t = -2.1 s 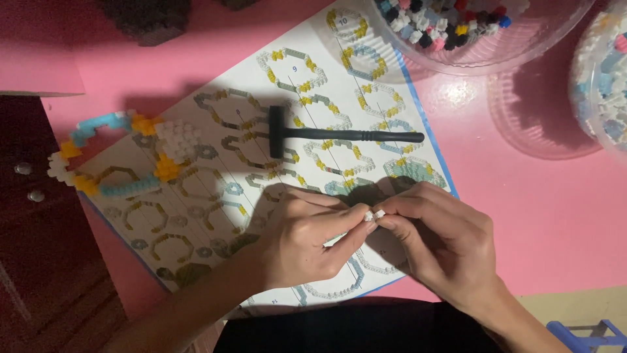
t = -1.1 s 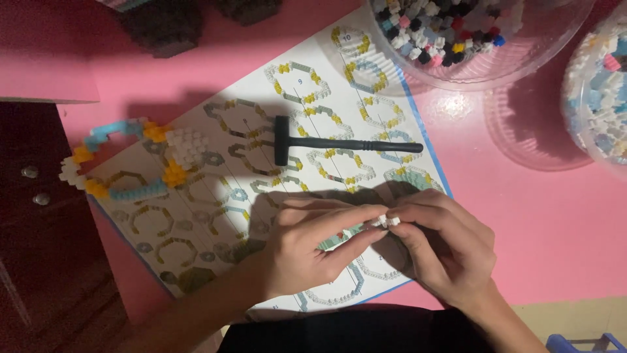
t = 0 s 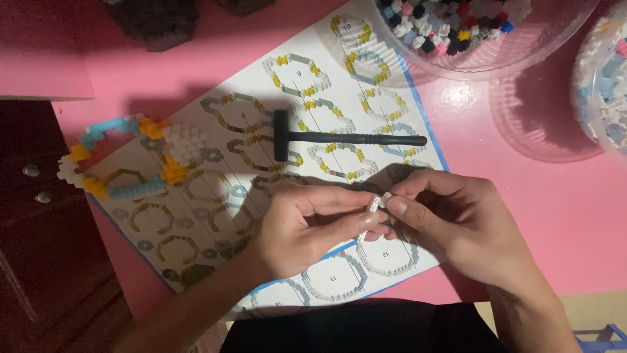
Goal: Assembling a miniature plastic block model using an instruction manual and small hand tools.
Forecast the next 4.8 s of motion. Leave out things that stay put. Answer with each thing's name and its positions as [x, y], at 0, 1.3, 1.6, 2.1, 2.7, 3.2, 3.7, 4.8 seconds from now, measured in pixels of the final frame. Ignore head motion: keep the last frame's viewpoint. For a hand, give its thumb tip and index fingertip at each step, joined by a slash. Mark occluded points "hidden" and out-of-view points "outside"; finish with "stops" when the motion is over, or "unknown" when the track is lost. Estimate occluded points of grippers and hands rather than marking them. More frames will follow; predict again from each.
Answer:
small white block piece: [385, 199] [387, 211] [386, 209] [387, 207] [389, 214] [390, 214] [388, 205] [405, 186]
left hand: [367, 225]/[376, 201] [365, 229]/[376, 210] [364, 225]/[375, 210] [366, 230]/[373, 213] [365, 232]/[373, 214] [367, 231]/[379, 211] [366, 224]/[373, 205] [367, 215]/[381, 200]
right hand: [393, 205]/[392, 211] [396, 219]/[393, 211] [394, 218]/[390, 209] [392, 211]/[386, 207] [393, 222]/[397, 216] [397, 220]/[391, 207] [384, 217]/[388, 208] [411, 194]/[404, 179]

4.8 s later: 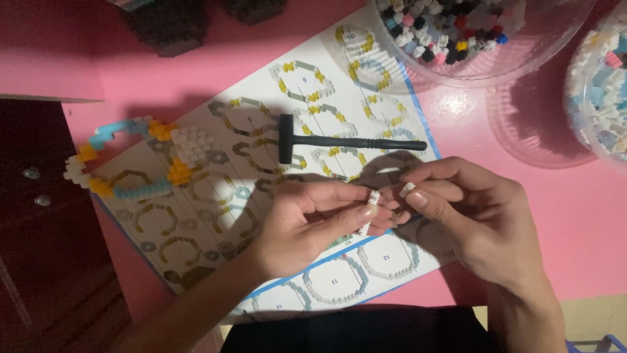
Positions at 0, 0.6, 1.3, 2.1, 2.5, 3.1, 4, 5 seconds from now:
white interlocking block strip: [369, 213] [370, 216] [370, 219] [370, 220] [370, 222] [371, 220] [370, 213] [346, 175]
small white block piece: [407, 189] [388, 200] [386, 201] [386, 204] [385, 205] [382, 205] [381, 194] hidden
left hand: [371, 216]/[384, 202] [369, 222]/[377, 201] [369, 225]/[377, 205] [369, 226]/[377, 208] [369, 225]/[378, 206] [372, 228]/[380, 208] [371, 217]/[377, 200] [344, 183]/[336, 172]
right hand: [413, 196]/[406, 182] [396, 207]/[383, 195] [394, 207]/[381, 196] [394, 208]/[384, 199] [392, 208]/[384, 201] [388, 208]/[384, 203] [385, 206]/[380, 197] outside/[625, 180]

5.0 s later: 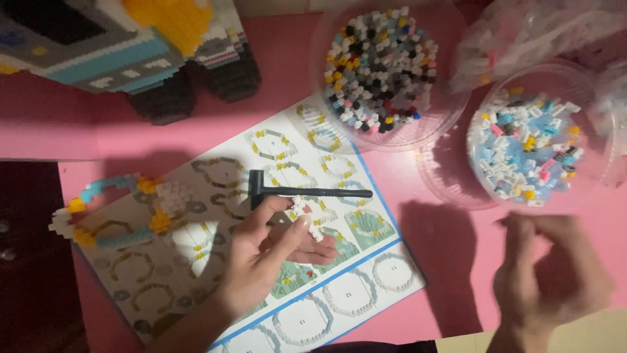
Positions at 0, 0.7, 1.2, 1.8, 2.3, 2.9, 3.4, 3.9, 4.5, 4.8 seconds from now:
small white block piece: hidden [556, 170] [335, 243] [332, 230] [342, 234] [335, 235] stops
left hand: [304, 225]/[299, 217] [313, 231]/[314, 240] [316, 235]/[319, 237] [317, 236]/[320, 233] [318, 239]/[320, 239] stops
right hand: [525, 210]/[513, 216] [566, 177]/[562, 174] [341, 251]/[342, 250] [338, 240]/[339, 229] [349, 242]/[348, 234] [344, 238]/[341, 248] [342, 238]/[341, 248] [341, 237]/[338, 248] [339, 238]/[339, 243] [339, 239]/[337, 240]

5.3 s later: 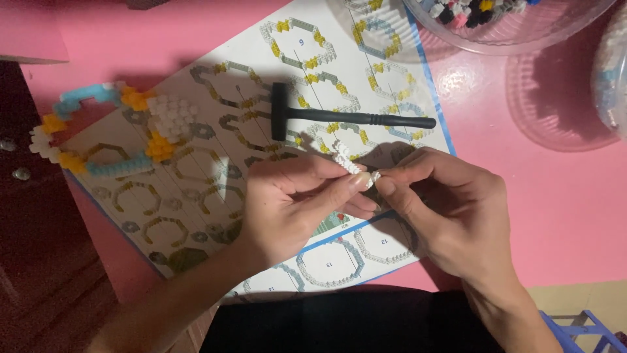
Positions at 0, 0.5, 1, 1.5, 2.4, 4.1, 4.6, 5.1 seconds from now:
small black plastic hammer: [340, 117] [340, 117] [340, 117] [342, 112] [390, 160] hidden [439, 204] [436, 211]
white interlocking block strip: [353, 168] [353, 171] [367, 169] [365, 177] hidden [359, 174] [365, 179] [365, 180]
small white block piece: [375, 176] [375, 178] [394, 173] hidden hidden hidden hidden hidden
left hand: [363, 184]/[365, 184] [362, 183]/[367, 188] [366, 187]/[348, 146] [370, 180]/[368, 163] [367, 199]/[370, 171] [360, 187]/[341, 157] [347, 178]/[306, 199] [346, 177]/[300, 200]
right hand: [381, 182]/[378, 186] [377, 184]/[380, 183] [398, 183]/[405, 175] [413, 117]/[410, 107] [434, 206]/[454, 205] unknown

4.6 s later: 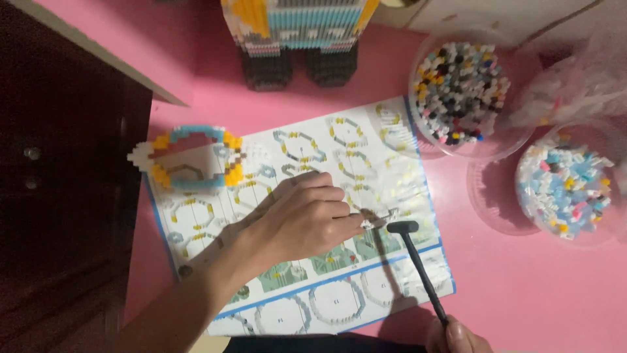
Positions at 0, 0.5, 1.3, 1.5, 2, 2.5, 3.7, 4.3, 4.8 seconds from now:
small black plastic hammer: [418, 265] [415, 272] [402, 273] [404, 273] [412, 284] [405, 276] [409, 281] [416, 283] [416, 284]
left hand: [367, 220]/[336, 231] [364, 221]/[326, 234] [360, 215]/[329, 234] [361, 216]/[330, 236] [362, 218]/[333, 235] [357, 230]/[322, 240] [359, 232]/[327, 239] stops
right hand: [454, 321]/outside [451, 322]/[449, 348] [434, 324]/outside [436, 326]/outside [436, 330]/outside [447, 332]/outside [446, 331]/outside stops

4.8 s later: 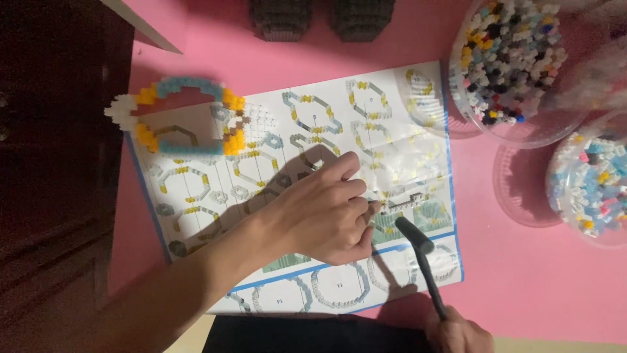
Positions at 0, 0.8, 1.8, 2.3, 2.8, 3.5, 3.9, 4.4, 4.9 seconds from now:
small black plastic hammer: [426, 271] [416, 261] [500, 261] [506, 245] [465, 247] [422, 255] [410, 265] [404, 263] [445, 245]
white interlocking block strip: [403, 205] [401, 207] [388, 219] [387, 220] [384, 220] [382, 221] [393, 217] [392, 215] [388, 214]
left hand: [377, 218]/[339, 223] [374, 230]/[337, 226] [387, 233]/[340, 225] [393, 235]/[390, 184] [379, 236]/[396, 174] [375, 237]/[393, 184] [383, 227]/[369, 194] [376, 234]/[360, 202] [379, 203]/[361, 208]
right hand: [449, 317]/[437, 347] [450, 328]/[422, 327] [490, 317]/outside [508, 302]/[486, 334] [487, 309]/[462, 337] [450, 313]/[434, 352] [447, 320]/outside [437, 309]/[431, 351] [469, 305]/[451, 343]

